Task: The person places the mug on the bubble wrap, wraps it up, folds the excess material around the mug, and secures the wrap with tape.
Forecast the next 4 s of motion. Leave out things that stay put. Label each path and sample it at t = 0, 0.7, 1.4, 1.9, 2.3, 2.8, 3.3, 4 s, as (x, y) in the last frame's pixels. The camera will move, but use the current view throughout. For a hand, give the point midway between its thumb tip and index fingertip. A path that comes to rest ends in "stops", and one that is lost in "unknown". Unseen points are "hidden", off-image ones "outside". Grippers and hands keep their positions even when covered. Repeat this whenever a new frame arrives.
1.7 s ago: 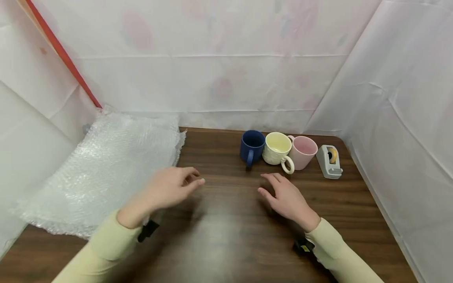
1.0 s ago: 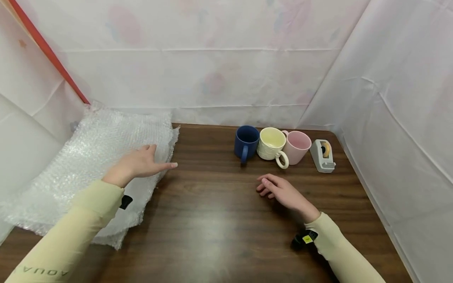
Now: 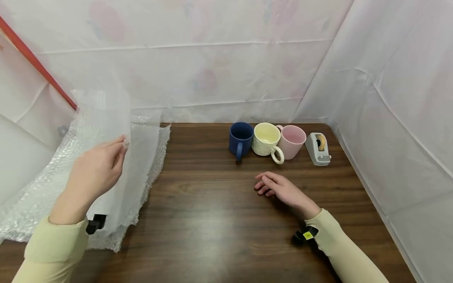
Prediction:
clear bubble wrap sheet: (106, 145) (174, 145) (230, 197) (229, 212) (233, 215) stops
left hand: (120, 146) (174, 188) (205, 241) (200, 235) (183, 212) stops
right hand: (253, 178) (263, 173) (279, 178) (283, 195) (287, 197) (284, 165) (275, 152) (277, 146)

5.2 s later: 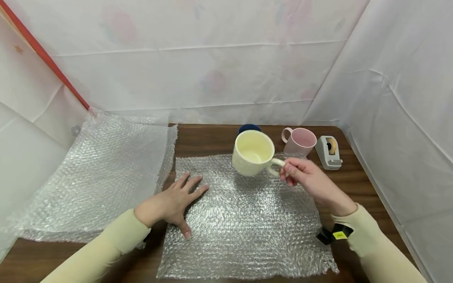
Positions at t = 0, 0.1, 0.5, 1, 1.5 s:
cream mug: (253, 153) (250, 164) (244, 193) stops
right hand: (279, 172) (275, 181) (269, 202) stops

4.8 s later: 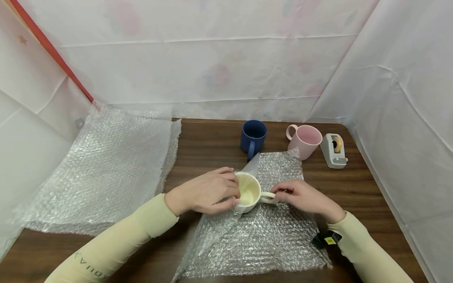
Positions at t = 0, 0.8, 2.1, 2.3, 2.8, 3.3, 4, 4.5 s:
left hand: (230, 202) (227, 203) (229, 196) (230, 185) (237, 188) (234, 191) (233, 193) (232, 202)
right hand: (268, 195) (294, 172) (254, 188) (249, 194) (248, 206) (266, 194) (259, 191) (259, 195)

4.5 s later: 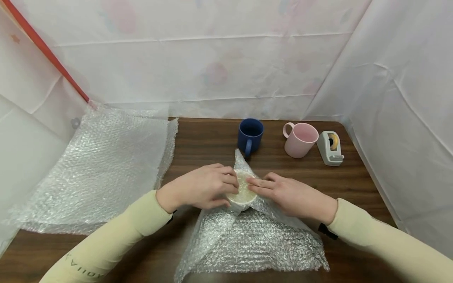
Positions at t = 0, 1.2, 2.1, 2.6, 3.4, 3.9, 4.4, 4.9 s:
clear bubble wrap sheet: (247, 226) (243, 226) (250, 220) (250, 218) (252, 215) (251, 215) (253, 218) (255, 215)
left hand: (228, 201) (198, 201) (206, 197) (218, 187) (220, 183) (223, 188) (228, 198) (226, 202)
right hand: (255, 193) (246, 195) (244, 195) (244, 196) (247, 190) (239, 193) (240, 195) (266, 207)

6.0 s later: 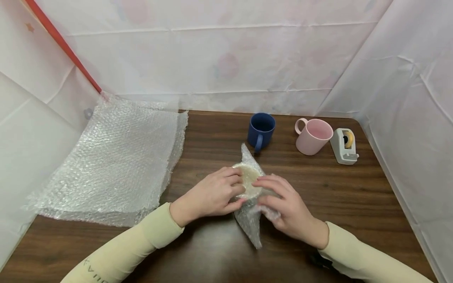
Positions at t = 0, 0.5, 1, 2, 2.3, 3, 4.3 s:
clear bubble wrap sheet: (251, 198) (250, 193) (246, 189) (247, 187) (245, 187) (244, 185) (244, 181)
left hand: (236, 196) (238, 197) (234, 215) (230, 194) (229, 197) (230, 197) (231, 193)
right hand: (252, 208) (245, 189) (244, 189) (243, 186) (242, 183) (243, 200) (247, 195)

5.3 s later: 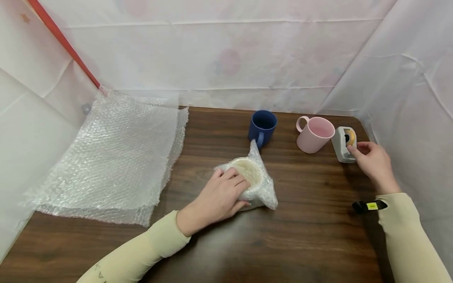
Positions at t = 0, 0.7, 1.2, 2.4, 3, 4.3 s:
strip of clear tape: hidden (350, 149) (350, 150) (356, 155) (354, 162) (352, 161)
left hand: (243, 197) (244, 196) (242, 196) (245, 191) stops
right hand: (349, 145) (344, 152) (347, 152) (355, 159) (348, 165) (352, 167)

